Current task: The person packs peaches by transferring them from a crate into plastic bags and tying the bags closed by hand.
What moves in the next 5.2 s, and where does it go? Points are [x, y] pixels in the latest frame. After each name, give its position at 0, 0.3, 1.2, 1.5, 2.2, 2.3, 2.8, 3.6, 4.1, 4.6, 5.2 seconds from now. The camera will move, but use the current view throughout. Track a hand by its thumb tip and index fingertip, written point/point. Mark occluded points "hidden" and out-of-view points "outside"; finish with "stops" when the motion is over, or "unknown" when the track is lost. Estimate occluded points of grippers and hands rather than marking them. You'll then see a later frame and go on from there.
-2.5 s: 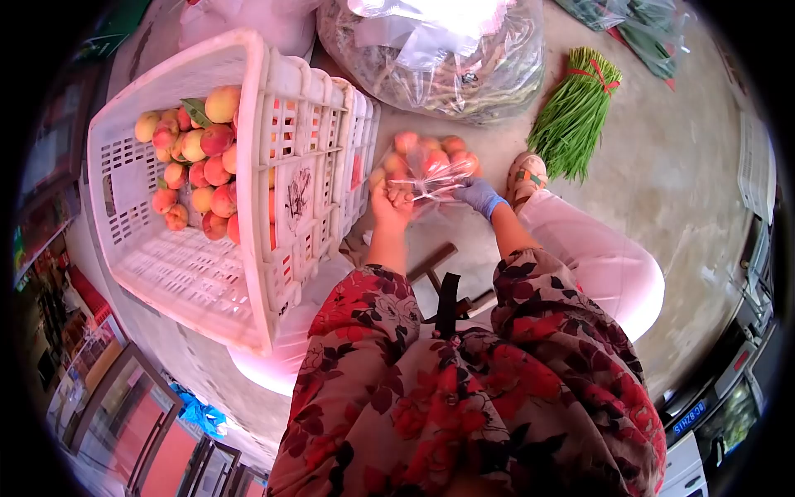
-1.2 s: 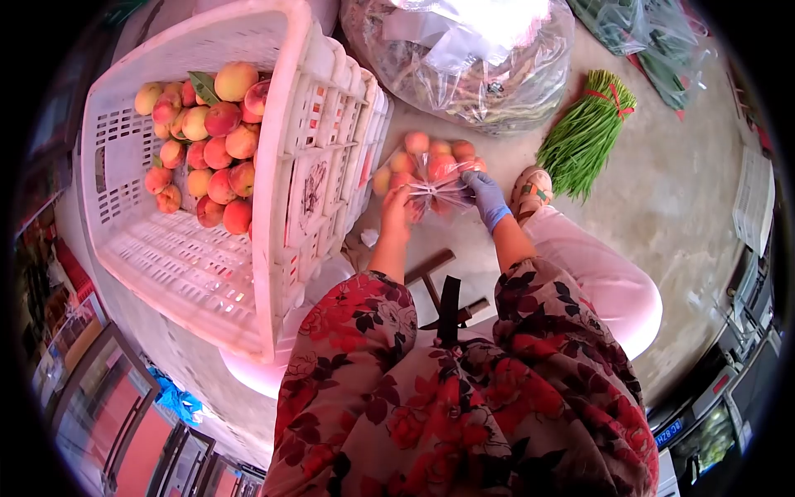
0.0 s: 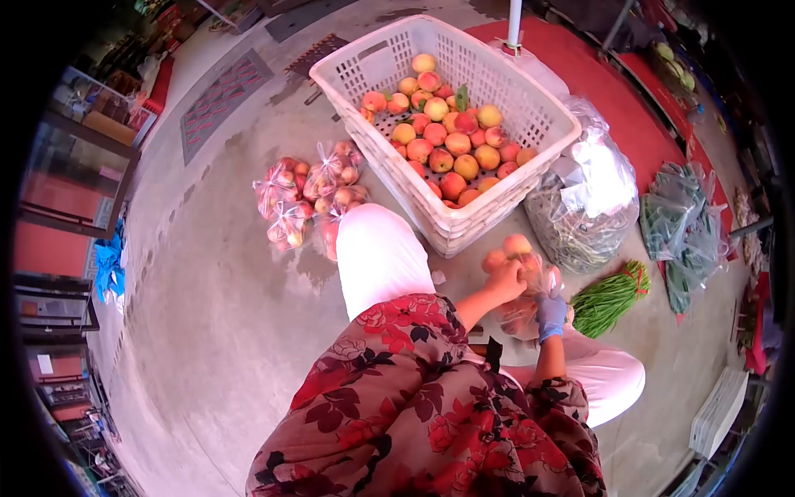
knotted clear bag of peaches: [519, 283] [547, 281] [260, 242] [251, 252] [290, 202] [297, 204] [305, 207] [296, 197] [313, 139] [316, 147] [319, 143]
left hand: [522, 282]/[520, 273] [553, 304]/[569, 258] [200, 234]/[186, 227] [185, 240]/[179, 225] [261, 189]/[260, 181] [270, 188]/[269, 181] [275, 202]/[274, 195] [270, 197]/[270, 209] [301, 149]/[298, 156] [307, 149]/[303, 146] [298, 184]/[305, 179]
right hand: [541, 295]/[549, 285] [580, 299]/[579, 288] [198, 234]/[206, 226] [182, 245]/[190, 233] [261, 187]/[269, 184] [268, 185]/[276, 181] [284, 203]/[281, 194] [277, 179]/[280, 176] [294, 136]/[296, 135] [303, 139]/[302, 140] [314, 177]/[317, 169]

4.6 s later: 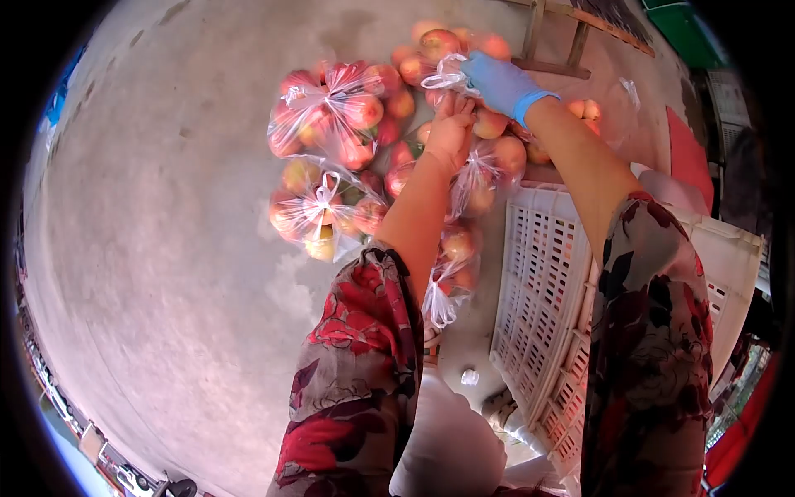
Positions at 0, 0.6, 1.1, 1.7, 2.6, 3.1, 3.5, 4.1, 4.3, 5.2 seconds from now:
knotted clear bag of peaches: [452, 75] [474, 88] stops
clear plastic bag: hidden hidden hidden [651, 441] [643, 423] [637, 416] [620, 414] [629, 407] [623, 420] [622, 411]
left hand: [475, 117]/[460, 85] [445, 252]/[450, 217] outside [607, 487]/[611, 484] [619, 433]/[615, 426] [624, 409]/[618, 408] [625, 406]/[623, 405] [628, 404]/[626, 397] [632, 408]/[631, 401] [617, 407]/[613, 392]
right hand: [477, 78]/[470, 74] [461, 205]/[471, 185] outside [649, 451]/[649, 443] [622, 425]/[613, 426] [626, 427]/[621, 424] [626, 403]/[623, 397] [644, 401]/[640, 399] [642, 409]/[633, 408] [637, 426]/[636, 414]

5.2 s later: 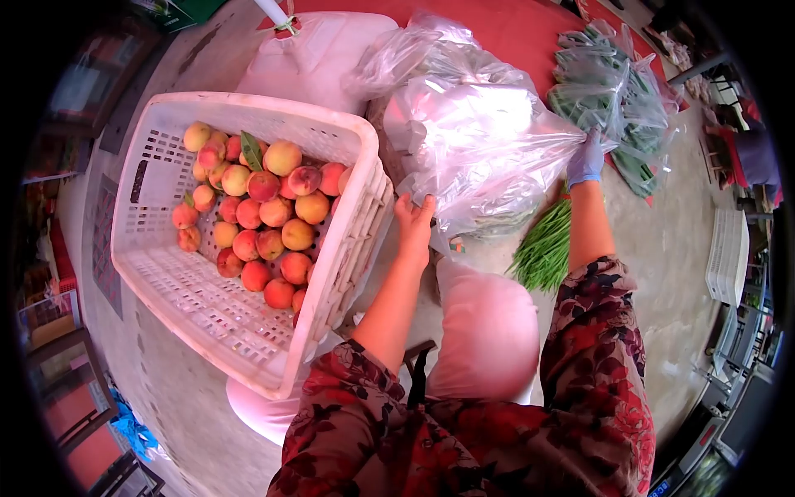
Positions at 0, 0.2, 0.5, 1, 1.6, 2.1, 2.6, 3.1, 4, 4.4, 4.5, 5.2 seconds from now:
clear plastic bag: [491, 168] [503, 188] [500, 282] [461, 402] [456, 361] [430, 296] [394, 437] [368, 490] [101, 423] [139, 260] [148, 251] [151, 244]
stack of flat plastic bags: [478, 118] [478, 118] [478, 118] [406, 274] [481, 80] [471, 83] [471, 83] [471, 83] [471, 83] [471, 83] [471, 83] hidden
left hand: [425, 195]/[410, 195] [445, 203]/[443, 203] [439, 269]/[439, 271] [475, 424]/[471, 417] [385, 420]/[386, 414] [379, 339]/[381, 335] [351, 423]/[330, 402] [277, 438]/[268, 422] [111, 449]/[95, 438] [113, 292]/[112, 278] [113, 281]/[111, 265] [118, 266]/[118, 255]
right hand: [594, 123]/[572, 122] [610, 143]/[603, 168] [610, 229]/[581, 212] [431, 301]/[428, 301] [501, 131]/[500, 114] [464, 181]/[462, 167] [503, 370]/[403, 406] outside unknown

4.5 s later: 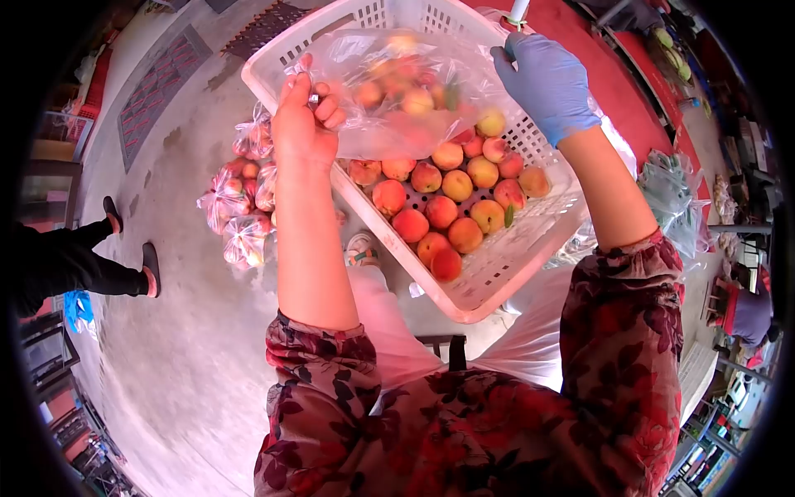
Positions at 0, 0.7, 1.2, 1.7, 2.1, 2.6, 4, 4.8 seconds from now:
clear plastic bag: [391, 89] [375, 86] [394, 80] [384, 85] [369, 98] [370, 91] [386, 100] [367, 110]
dark red and yellow peach: [426, 178] [426, 178] [404, 128] [374, 66] hidden hidden hidden hidden
yellow blushed peach: hidden hidden hidden [418, 89] [393, 94] [396, 91] hidden hidden
left hand: [302, 75]/[311, 60] [299, 72]/[306, 62] [312, 67]/[314, 65] [320, 66]/[330, 57] [324, 67]/[326, 67] [315, 68]/[317, 66] [323, 70]/[328, 57] [322, 70]/[321, 55]
right hand: [489, 70]/[508, 61] [427, 160]/[438, 166] [423, 182]/[431, 180] [383, 67]/[385, 78] [414, 82]/[422, 77] [508, 158]/[486, 135] [447, 167]/[464, 142] [407, 89]/[409, 90]

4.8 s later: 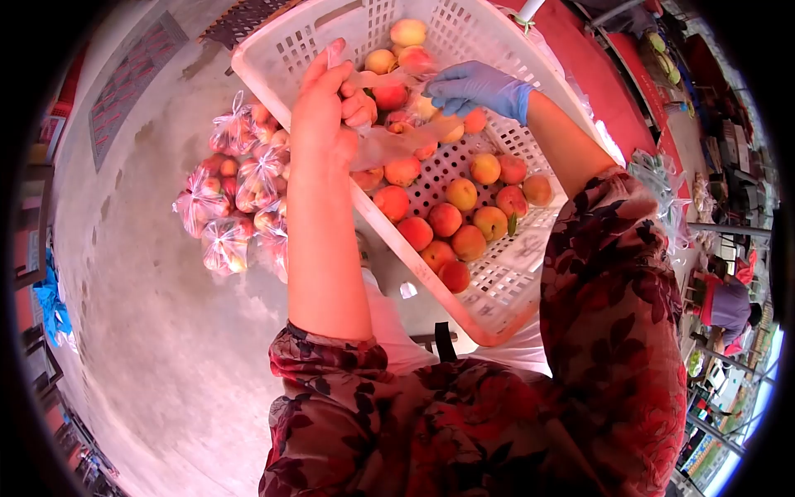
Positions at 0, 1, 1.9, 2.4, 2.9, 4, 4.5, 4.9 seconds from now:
clear plastic bag: [395, 118] [395, 114] [399, 116] [388, 118] [394, 102] [424, 106] [420, 104] [421, 95]
yellow-orange peach: [461, 194] [395, 81] [400, 103] hidden hidden hidden hidden hidden
red peach: [414, 232] [414, 232] [410, 228] [382, 91] hidden [412, 96] stops
red-orange peach: [445, 219] [445, 219] [425, 149] [408, 96] [378, 84] hidden hidden hidden
pink-orange peach: [511, 168] [511, 168] [511, 168] [511, 168] [511, 168] [509, 167] [484, 144] [495, 102]
left hand: [346, 66]/[342, 46] [346, 64]/[344, 43] [329, 60]/[328, 41] [314, 61]/[338, 38] [300, 58]/[328, 35] [346, 48]/[363, 39] [344, 55]/[362, 46] [347, 54]/[363, 46]
right hand: [434, 94]/[430, 93] [402, 97]/[394, 84] [416, 238]/[424, 215] [395, 111]/[380, 80] [445, 66]/[458, 48] [506, 169]/[506, 159] [493, 167]/[486, 133] [478, 132]/[496, 73]

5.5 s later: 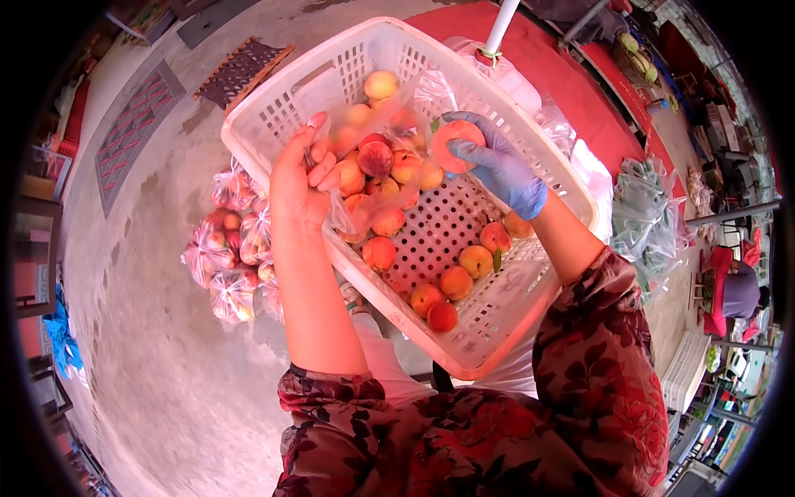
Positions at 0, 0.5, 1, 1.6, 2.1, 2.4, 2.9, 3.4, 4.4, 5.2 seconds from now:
clear plastic bag: [385, 159] [389, 157] [394, 153] [421, 143] [412, 149] [416, 144] [404, 148] [388, 158] [356, 176] [347, 182]
red peach: [375, 158] [382, 158] [400, 156] [427, 151] [423, 148] [421, 147] [405, 152] [366, 161] hidden [348, 176]
pink-orange peach: [457, 145] [460, 145] [472, 131] [605, 134] [544, 126] [555, 126] hidden hidden hidden hidden
golden blushed peach: [476, 261] [476, 261] [476, 261] [476, 261] [476, 261] [476, 261] [476, 261] [476, 261] [476, 261] [439, 244]
left hand: [309, 130]/[324, 118] [308, 131]/[322, 118] [307, 132]/[316, 120] [344, 120]/[342, 112] [358, 124]/[345, 118] [360, 125]/[354, 118] [341, 130]/[340, 115] [340, 129]/[343, 121] [254, 152]/[280, 125] [268, 156]/[292, 136]
right hand: [459, 144]/[449, 123] [466, 134]/[451, 120] [487, 116]/[466, 112] [617, 133]/[609, 126] [549, 121]/[548, 125] [555, 127]/[551, 129] [574, 59]/[552, 56] [499, 250]/[498, 232] [340, 190]/[358, 176] [437, 261]/[420, 250]

